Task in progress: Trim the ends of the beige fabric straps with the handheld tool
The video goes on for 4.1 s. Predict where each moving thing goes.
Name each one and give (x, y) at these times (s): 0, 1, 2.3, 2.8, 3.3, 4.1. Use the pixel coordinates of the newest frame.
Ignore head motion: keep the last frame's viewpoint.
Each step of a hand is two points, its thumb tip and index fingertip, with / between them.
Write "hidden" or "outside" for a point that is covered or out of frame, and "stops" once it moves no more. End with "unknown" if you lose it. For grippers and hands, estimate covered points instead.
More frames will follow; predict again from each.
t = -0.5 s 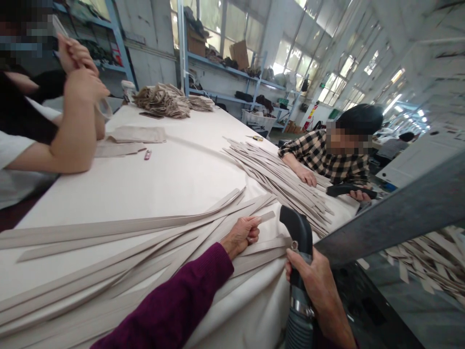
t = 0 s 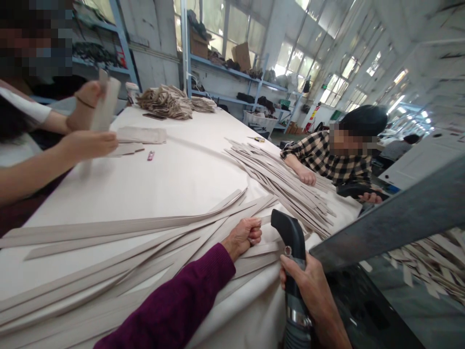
black handheld trimming tool with hose: (295, 256) (305, 255) (299, 259) hidden hidden (302, 255)
left hand: (263, 222)/(255, 226) (266, 228)/(261, 230) (266, 217)/(265, 229) (269, 218)/(265, 231) (266, 219)/(262, 223) (271, 226)/(273, 230)
right hand: (282, 254)/(286, 262) (289, 257)/(293, 271) (284, 263)/(290, 276) unknown

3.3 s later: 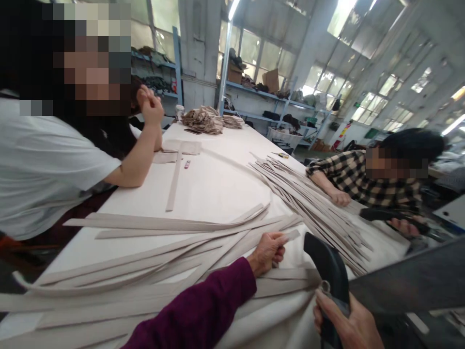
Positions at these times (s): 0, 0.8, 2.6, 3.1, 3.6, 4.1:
black handheld trimming tool with hose: hidden (334, 287) (360, 303) (347, 293) (346, 292) (341, 286)
beige fabric strap: (288, 237) (295, 244) (312, 233) (311, 233) (309, 233) (305, 232)
left hand: (293, 239)/(287, 242) (296, 247)/(298, 253) (317, 241)/(321, 243) unknown

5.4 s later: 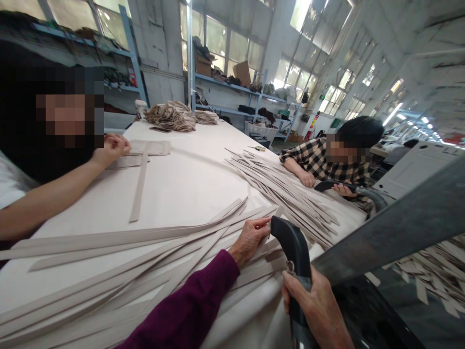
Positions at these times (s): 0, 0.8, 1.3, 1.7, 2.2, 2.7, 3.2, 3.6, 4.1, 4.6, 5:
black handheld trimming tool with hose: (299, 264) (295, 260) (297, 261) (293, 260) (294, 261) (305, 258) (301, 262) (302, 262) (296, 261) (288, 260) (293, 253)
beige fabric strap: (270, 222) (269, 221) (269, 222) (269, 221) (270, 222) (268, 220) (268, 219) (263, 219) (256, 218) (257, 219) (271, 235)
left hand: (276, 227)/(278, 217) (273, 226)/(276, 218) (273, 227)/(277, 218) (273, 228)/(276, 218) (272, 229)/(276, 219) (270, 229)/(274, 219) (267, 224)/(270, 222) unknown
right hand: (285, 265)/(288, 276) (281, 264)/(285, 273) (281, 260)/(284, 269) (279, 260)/(283, 271) (279, 261)/(284, 272) (290, 255)/(295, 267) (286, 261)/(291, 272) (286, 264)/(291, 281) (280, 265)/(284, 277) (273, 267)/(277, 275) (280, 254)/(286, 265)

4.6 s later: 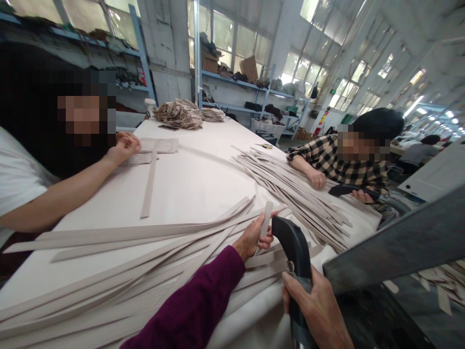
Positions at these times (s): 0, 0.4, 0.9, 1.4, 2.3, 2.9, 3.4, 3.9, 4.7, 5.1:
black handheld trimming tool with hose: (300, 264) (305, 256) (325, 265) (338, 275) (320, 265) (324, 267) (318, 264) (325, 266) (316, 268) (303, 264)
beige fabric strap: (266, 219) (280, 235) hidden hidden hidden hidden hidden hidden hidden hidden
beige fabric strap: hidden hidden (278, 222) (288, 226) (285, 234) (283, 228) (283, 233) (280, 226) (269, 218) (271, 234)
left hand: (268, 212)/(278, 214) (280, 225)/(280, 243) (265, 231)/(267, 229) (285, 228)/(286, 231) (291, 238)/(292, 229) (287, 237)/(291, 226) (283, 242)/(290, 232) (279, 237)/(282, 235) (276, 229)/(276, 223) (277, 241)/(280, 220)
right hand: (284, 270)/(288, 278) (292, 257)/(297, 268) (308, 269)/(313, 287) (321, 280)/(326, 298) (305, 263)/(310, 272) (308, 259)/(314, 270) (305, 256)/(311, 265) (310, 262)/(316, 271) (302, 272)/(307, 286) (288, 265)/(293, 274)

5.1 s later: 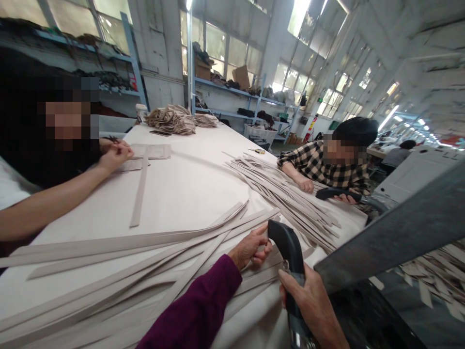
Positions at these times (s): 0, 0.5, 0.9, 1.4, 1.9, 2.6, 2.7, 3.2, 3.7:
black handheld trimming tool with hose: (294, 266) (301, 267) (300, 270) (307, 264) (311, 264) (308, 273) (303, 271) (294, 264) (311, 264)
beige fabric strap: (264, 238) (268, 236) (269, 234) (269, 230) (281, 239) (262, 223) (262, 223) (264, 225) (262, 232)
left hand: (270, 245)/(273, 224) (271, 244)/(278, 226) (270, 244)/(279, 228) (269, 243)/(278, 229) (278, 246)/(285, 243) (268, 231)/(269, 236) (269, 231)/(270, 235) (268, 228)/(273, 228) (266, 230)/(272, 233)
right hand: (280, 268)/(285, 276) (287, 265)/(291, 276) (288, 269)/(290, 279) (293, 265)/(298, 277) (298, 261)/(302, 273) (293, 277)/(298, 291) (290, 276)/(294, 288) (282, 268)/(286, 275) (297, 264)/(303, 279)

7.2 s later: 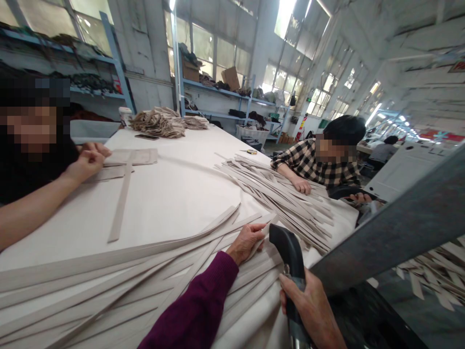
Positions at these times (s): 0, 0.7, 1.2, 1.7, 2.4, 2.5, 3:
black handheld trimming tool with hose: (294, 269) (289, 257) (296, 258) (293, 258) (289, 262) (287, 262) (292, 262)
beige fabric strap: (265, 230) (266, 230) (267, 230) (267, 232) (265, 221) (267, 222) (252, 220)
left hand: (268, 237)/(276, 229) (268, 240)/(275, 226) (266, 239)/(274, 226) (268, 238)/(273, 228) (264, 226)/(267, 223) (268, 229)/(271, 227) (256, 221)/(260, 223)
right hand: (281, 272)/(285, 283) (278, 255)/(282, 260) (283, 248)/(289, 257) (281, 249)/(286, 256) (276, 257)/(281, 265) (275, 257)/(280, 265) (279, 262)/(284, 272)

